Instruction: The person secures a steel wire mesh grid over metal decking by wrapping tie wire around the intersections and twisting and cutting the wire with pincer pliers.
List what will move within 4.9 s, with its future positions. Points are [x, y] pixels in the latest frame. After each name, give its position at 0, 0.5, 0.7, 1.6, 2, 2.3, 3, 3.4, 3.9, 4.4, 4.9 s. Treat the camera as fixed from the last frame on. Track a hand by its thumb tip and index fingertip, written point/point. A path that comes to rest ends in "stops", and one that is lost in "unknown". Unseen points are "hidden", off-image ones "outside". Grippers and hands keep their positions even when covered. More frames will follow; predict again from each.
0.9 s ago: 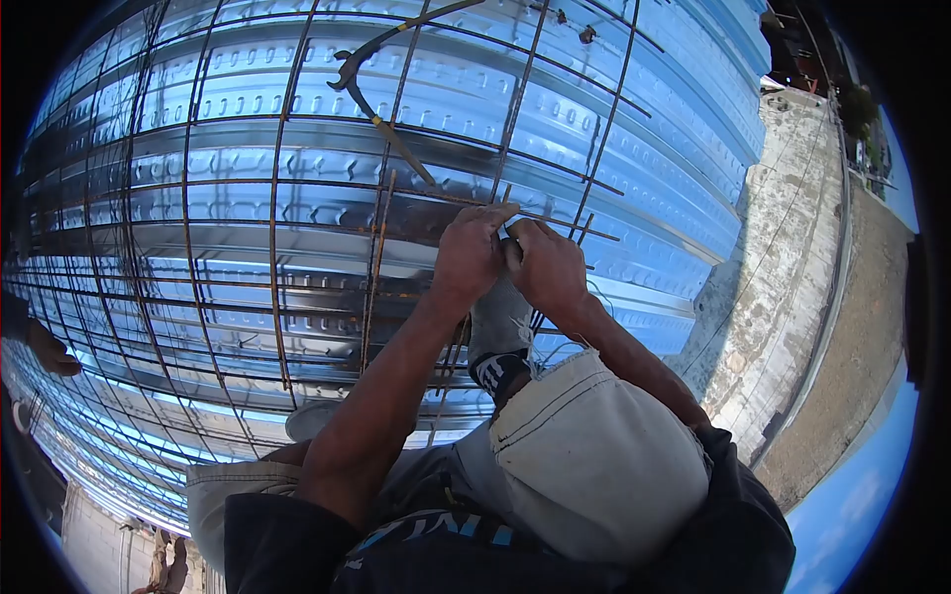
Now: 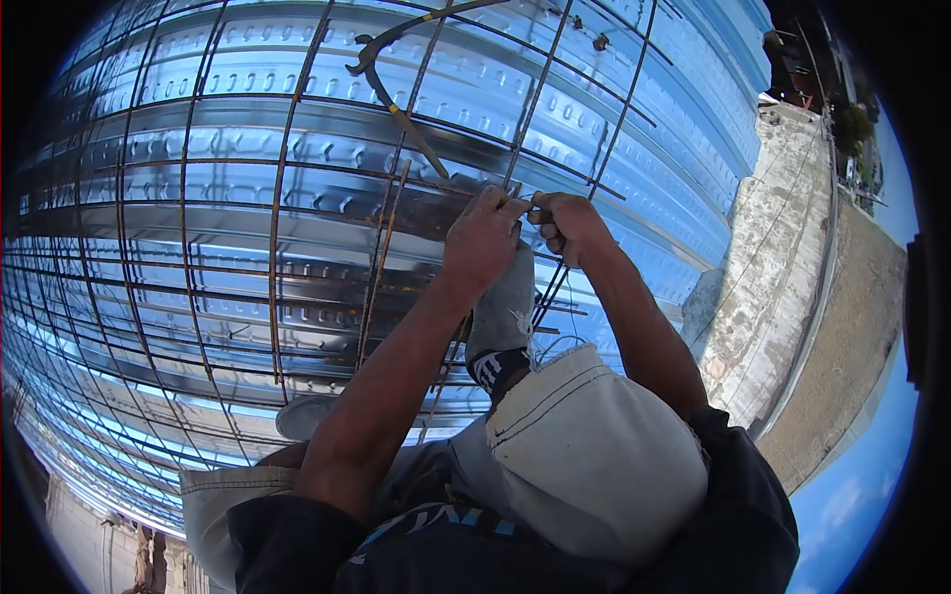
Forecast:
pincer pliers with yellow-banded handles: [392, 62] [392, 62] [392, 62] outside outside [576, 136] [559, 229] [557, 227] [547, 262] [568, 235] [564, 249]
thin piece of tie wire: [528, 206] [524, 222] [531, 214] [505, 205] [515, 207] [520, 210] [510, 205] stops
left hand: [514, 225]/[523, 207] [523, 196]/[516, 189] [518, 219]/[524, 204] [487, 186]/[484, 204] [490, 187]/[504, 199] [493, 188]/[508, 197] [498, 196]/[511, 200] stops
right hand: [538, 194]/[531, 205] [524, 243]/[525, 241] [540, 222]/[536, 212] outside outside [597, 148]/[578, 141] [576, 265]/[565, 237] [573, 250]/[594, 245] [538, 298]/[555, 286] [583, 267]/[602, 233] [579, 245]/[589, 275]

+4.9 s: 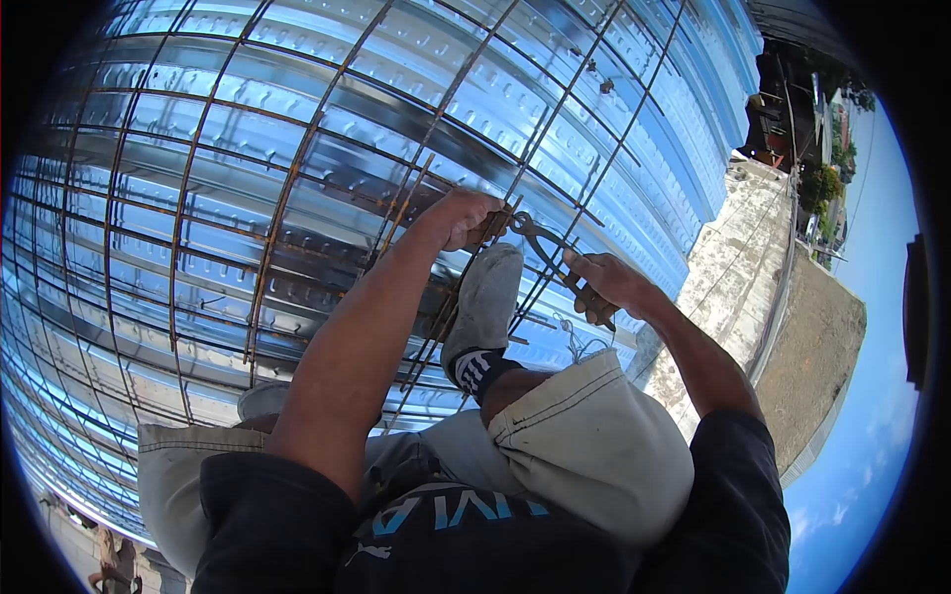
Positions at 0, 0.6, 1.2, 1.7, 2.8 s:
left hand: [500, 204]/[506, 212] [504, 212]/[505, 214] [505, 214]/[502, 215] [505, 212]/[503, 215] [525, 225]/[501, 254]
right hand: [573, 256]/[575, 285] [576, 272]/[600, 267] [566, 296]/[581, 305] [580, 276]/[588, 276] [577, 268]/[568, 297]

